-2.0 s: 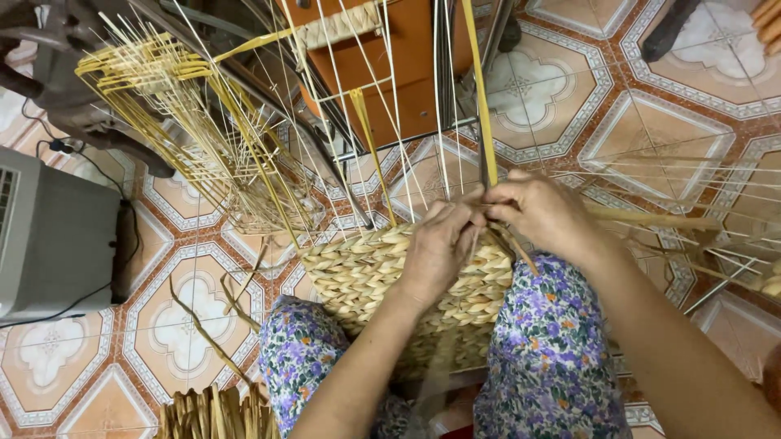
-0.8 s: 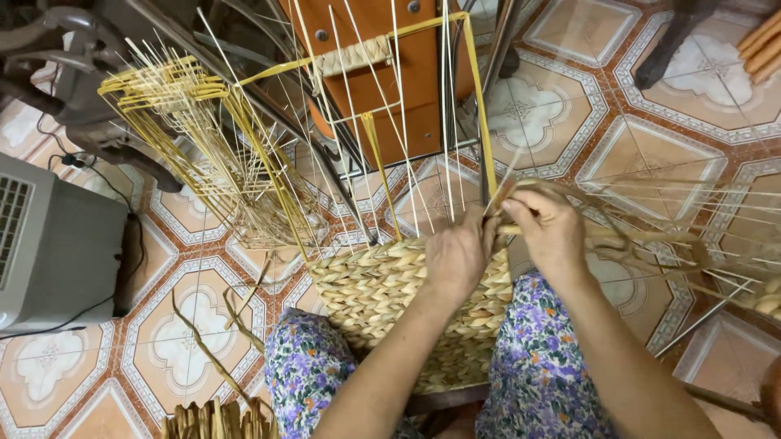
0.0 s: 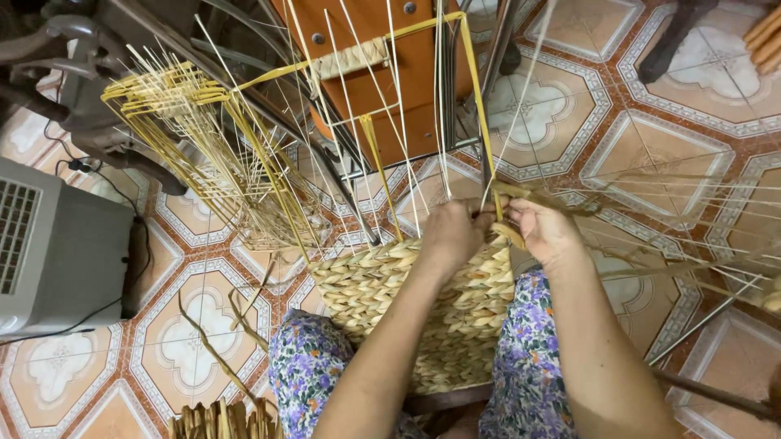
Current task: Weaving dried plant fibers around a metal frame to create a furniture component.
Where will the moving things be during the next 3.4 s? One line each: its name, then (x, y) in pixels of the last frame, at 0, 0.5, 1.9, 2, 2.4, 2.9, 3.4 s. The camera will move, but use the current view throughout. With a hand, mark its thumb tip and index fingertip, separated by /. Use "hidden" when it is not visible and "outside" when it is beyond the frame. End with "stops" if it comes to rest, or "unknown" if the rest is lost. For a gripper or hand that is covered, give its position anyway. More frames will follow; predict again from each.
long dried fiber strand: (519, 239) (523, 239) (535, 238) (530, 232) (601, 213) (520, 197) (435, 160)
short brownish dried fiber strand: (537, 198) (534, 171) (524, 261) (485, 274) (506, 266) (492, 282) (499, 281)
left hand: (490, 219)/(488, 219) (456, 202)/(464, 196) (507, 209)/(515, 195) (509, 200)/(506, 191) (502, 196)/(500, 199) (481, 203)/(475, 187) (479, 214)/(464, 222)
right hand: (516, 199)/(507, 191) (542, 186)/(537, 184) (556, 220)/(558, 212) (525, 234)/(525, 219) (509, 214)/(503, 209) (506, 230)/(498, 203) (498, 221)/(496, 204)

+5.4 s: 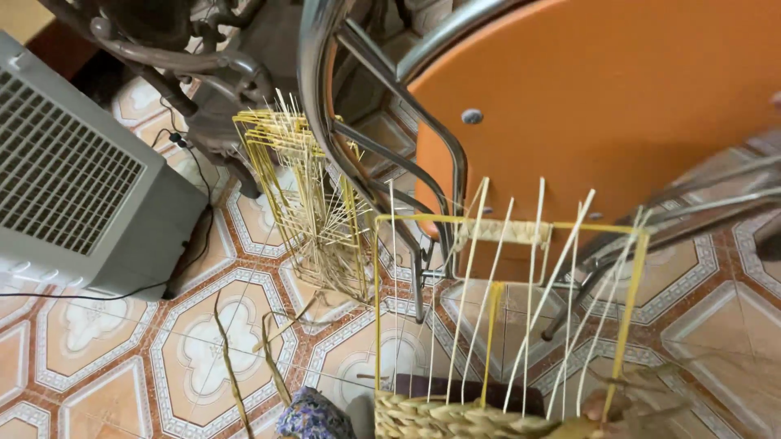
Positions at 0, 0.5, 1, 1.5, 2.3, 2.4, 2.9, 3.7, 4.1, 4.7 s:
partly woven yellow metal frame panel: (482, 412) (455, 331) (476, 402) (470, 399) (471, 400) (473, 403) (468, 401) (477, 401) stops
long dried fiber strand: hidden (433, 371) outside outside outside outside outside outside (432, 377) (521, 250)
short brownish dried fiber strand: hidden (565, 359) (552, 431) (534, 425) (572, 433) (569, 404) (533, 426) (471, 382) (430, 414) outside
right hand: (614, 427)/(605, 402) (577, 337)/(578, 324) (586, 386)/(584, 378) (630, 412)/(619, 383) (590, 389)/(582, 377) (588, 387)/(572, 375) (586, 397)/(559, 367) (584, 391)/(579, 371) (556, 412)/(553, 396) (585, 394)/(579, 381)

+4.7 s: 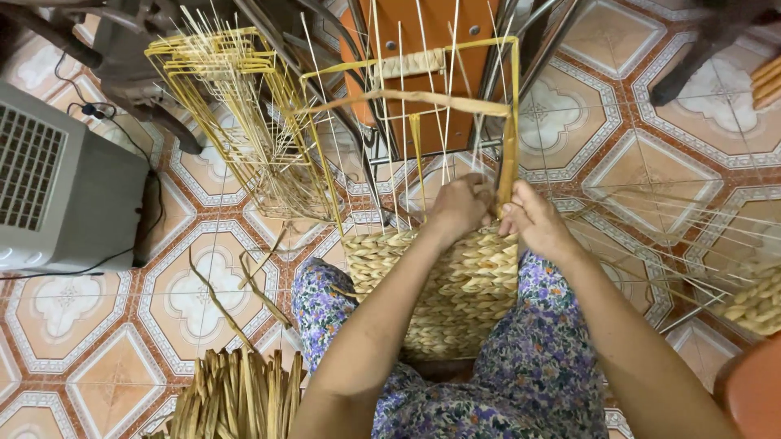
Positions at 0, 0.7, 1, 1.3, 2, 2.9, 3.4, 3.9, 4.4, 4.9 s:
long dried fiber strand: (445, 101) (375, 259) (390, 235) (383, 235) (376, 257) (461, 228) (451, 219) (437, 214) (413, 179) (484, 169)
short brownish dried fiber strand: (345, 293) (346, 294) (347, 295) (370, 255) (421, 170) hidden hidden (429, 237) (434, 250) (440, 265)
left hand: (488, 194)/(482, 183) (454, 223)/(442, 210) (473, 245)/(458, 220) (457, 229)/(449, 222) (471, 190)/(475, 201) (438, 229)/(433, 204) (429, 228)/(425, 224) (429, 212)/(425, 207) (455, 208)/(459, 199) (442, 225)/(427, 195)
right hand: (506, 206)/(501, 199) (489, 210)/(489, 200) (490, 201)/(493, 195) (492, 212)/(486, 204) (489, 213)/(488, 207) (478, 200)/(478, 195) (463, 224)/(462, 214) (462, 224)/(467, 213) (478, 207)/(476, 206) (468, 220)/(457, 211)

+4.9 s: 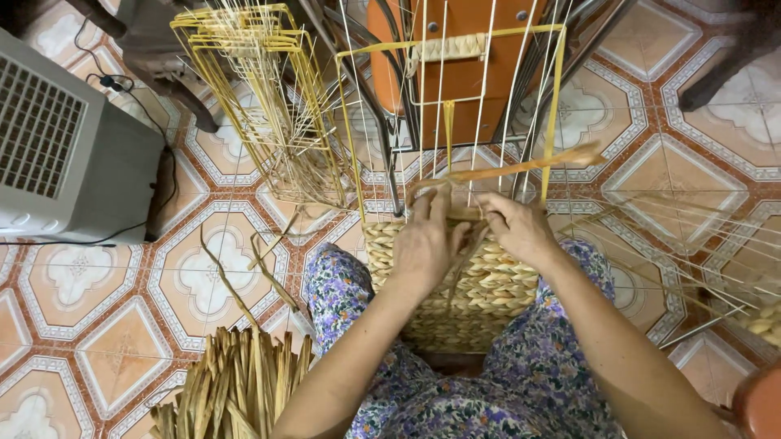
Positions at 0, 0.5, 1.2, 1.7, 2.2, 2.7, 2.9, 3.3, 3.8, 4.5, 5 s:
long dried fiber strand: (512, 168) (390, 237) (341, 268) (353, 286) (454, 231) (347, 245) (388, 181) (420, 77) (471, 106) (350, 242) (332, 247)
short brownish dried fiber strand: (461, 262) (452, 231) (440, 188) (471, 181) hidden hidden hidden hidden (453, 249) (435, 262) (437, 247)
left hand: (467, 221)/(453, 190) (486, 252)/(455, 222) (470, 222)/(452, 214) (454, 199)/(462, 210) (443, 225)/(441, 214) (433, 228)/(431, 222) (450, 224)/(437, 215) (449, 234)/(446, 225) (450, 187)/(438, 179) (334, 243)/(358, 267) (430, 247)/(414, 232)
right hand: (489, 219)/(478, 209) (491, 193)/(489, 192) (473, 212)/(471, 206) (481, 208)/(478, 203) (469, 210)/(469, 203) (460, 224)/(459, 207) (453, 218)/(462, 213) (467, 200)/(474, 191) (473, 211)/(458, 198) (530, 214)/(526, 203) (525, 210)/(524, 207)

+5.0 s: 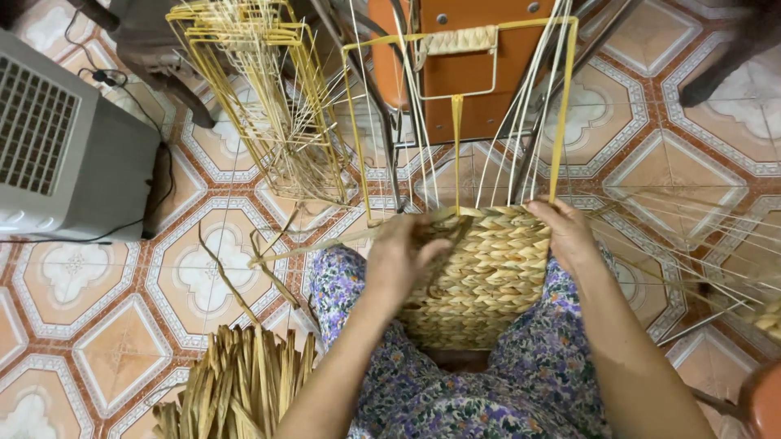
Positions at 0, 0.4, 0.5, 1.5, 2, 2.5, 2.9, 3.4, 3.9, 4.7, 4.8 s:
partly woven yellow metal frame panel: (458, 217) (467, 219) (470, 216) (464, 214) (463, 219) (473, 220) (471, 216) (469, 216) (472, 219) (468, 223) (467, 223)
long dried fiber strand: (342, 239) (359, 255) (356, 253) (423, 209) (442, 225) (410, 278) (408, 283) stops
short brownish dried fiber strand: (445, 240) (462, 223) hidden hidden hidden (389, 240) stops
left hand: (441, 239)/(423, 225) (461, 234)/(440, 220) (461, 233)/(442, 218) (437, 205)/(449, 209) (429, 225)/(425, 217) (276, 281)/(276, 272) (268, 326)/(254, 331) (254, 323)/(260, 323) (294, 321)/(288, 324) (250, 316)/(257, 313) (248, 314)/(254, 309)
right hand: (534, 204)/(533, 201) (485, 212)/(476, 200) (473, 216)/(465, 201) (462, 201)/(452, 196) (454, 209)/(455, 201) (463, 207)/(465, 205) (466, 210)/(466, 207) (466, 207)/(466, 205) (464, 208)/(466, 206) stops

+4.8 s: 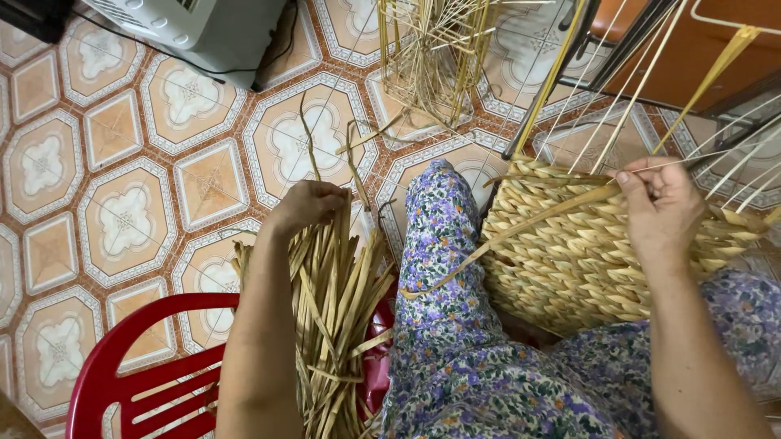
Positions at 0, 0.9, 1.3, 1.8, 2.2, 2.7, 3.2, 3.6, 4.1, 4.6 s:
long dried fiber strand: (512, 229) (511, 231) (511, 233) (596, 198) (502, 187) (421, 199) (545, 54) (522, 119) (459, 144) (480, 118)
flat pale yellow fiber strand: (336, 262) (248, 184) (375, 105) (481, 182) (479, 166) (459, 172) (459, 177) (463, 187) (456, 179) (505, 106)
left hand: (341, 200)/(345, 197) (151, 52)/(164, 46) (533, 108)/(545, 100) (602, 178)/(601, 169) (601, 182)/(595, 170) (566, 181)/(562, 168) (595, 158)/(596, 158) (591, 181)/(597, 156) (549, 165)/(555, 152) (574, 167)/(569, 161)
right hand: (626, 173)/(633, 169) (626, 175)/(630, 170) (619, 179)/(624, 174) (627, 200)/(635, 197) (616, 188)/(624, 186) (634, 160)/(630, 158) (608, 165)/(612, 161) (599, 173)/(585, 169) (596, 161)/(590, 150) (588, 156)/(587, 156)

